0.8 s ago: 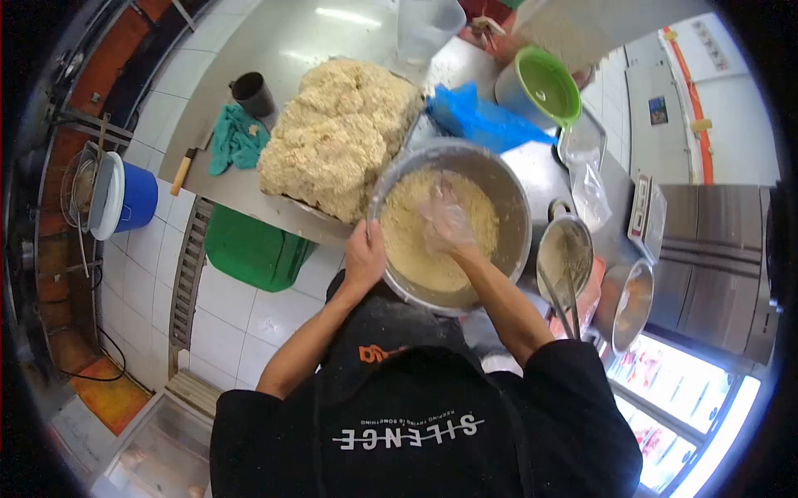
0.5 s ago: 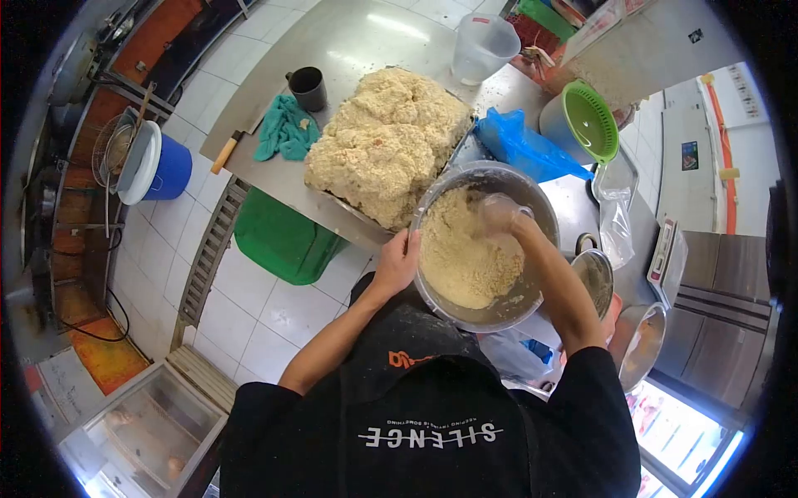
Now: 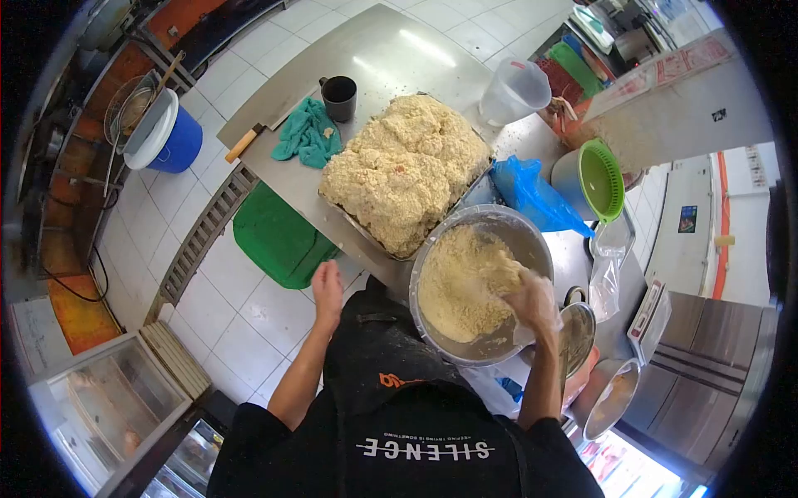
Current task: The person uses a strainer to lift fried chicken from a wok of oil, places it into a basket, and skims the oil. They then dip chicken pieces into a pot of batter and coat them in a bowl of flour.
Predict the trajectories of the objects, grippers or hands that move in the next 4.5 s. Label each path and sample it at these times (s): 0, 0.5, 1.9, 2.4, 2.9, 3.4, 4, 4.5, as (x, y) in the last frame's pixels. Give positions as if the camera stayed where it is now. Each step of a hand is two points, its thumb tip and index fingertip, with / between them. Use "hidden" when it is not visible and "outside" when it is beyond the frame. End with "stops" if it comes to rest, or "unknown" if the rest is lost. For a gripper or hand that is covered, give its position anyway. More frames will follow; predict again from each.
flour-coated chicken piece: (505, 274) (499, 250) (385, 134) stops
left hand: (333, 260)/(338, 273) (299, 262)/(303, 268) (297, 245)/(305, 247) (292, 211)/(287, 224) (290, 209)/(287, 219) stops
right hand: (505, 286)/(510, 275) (502, 255)/(502, 248) (434, 303)/(447, 289) (471, 297)/(480, 302) (424, 209)/(437, 217) (364, 129)/(376, 124) (355, 126)/(382, 127) (397, 128)/(405, 136)

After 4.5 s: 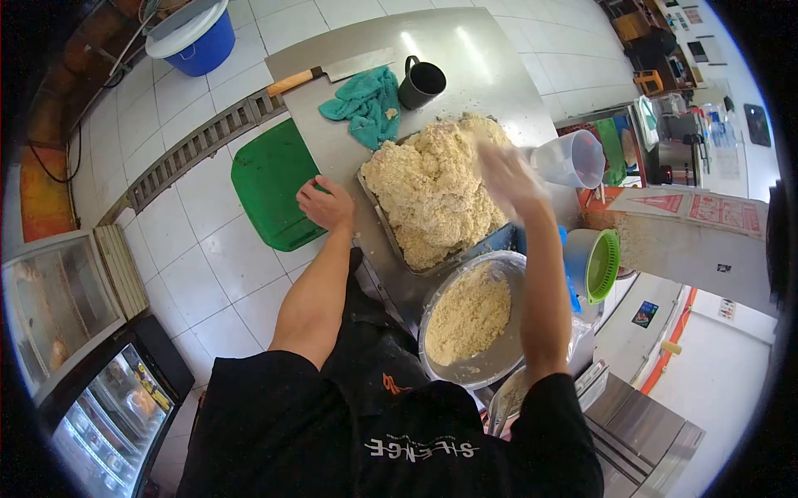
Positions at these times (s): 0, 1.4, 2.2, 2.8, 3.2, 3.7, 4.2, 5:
metal tongs: (499, 418) (499, 418) (499, 418) (499, 418) (499, 418) (501, 409) (510, 423) (520, 417)
left hand: (320, 177)/(313, 183) (321, 175)/(316, 180) (321, 176)/(318, 181) (322, 176)/(318, 182) (320, 178)/(319, 183) (314, 245)/(316, 251) (321, 259)/(321, 264) (335, 314)/(334, 318)
right hand: (487, 161)/(485, 168) (423, 153)/(437, 124) (433, 146)/(427, 125) (518, 200)/(528, 183) (500, 356)/(497, 353) (505, 396)/(510, 397) (507, 400)/(506, 398) (518, 405)/(516, 401)

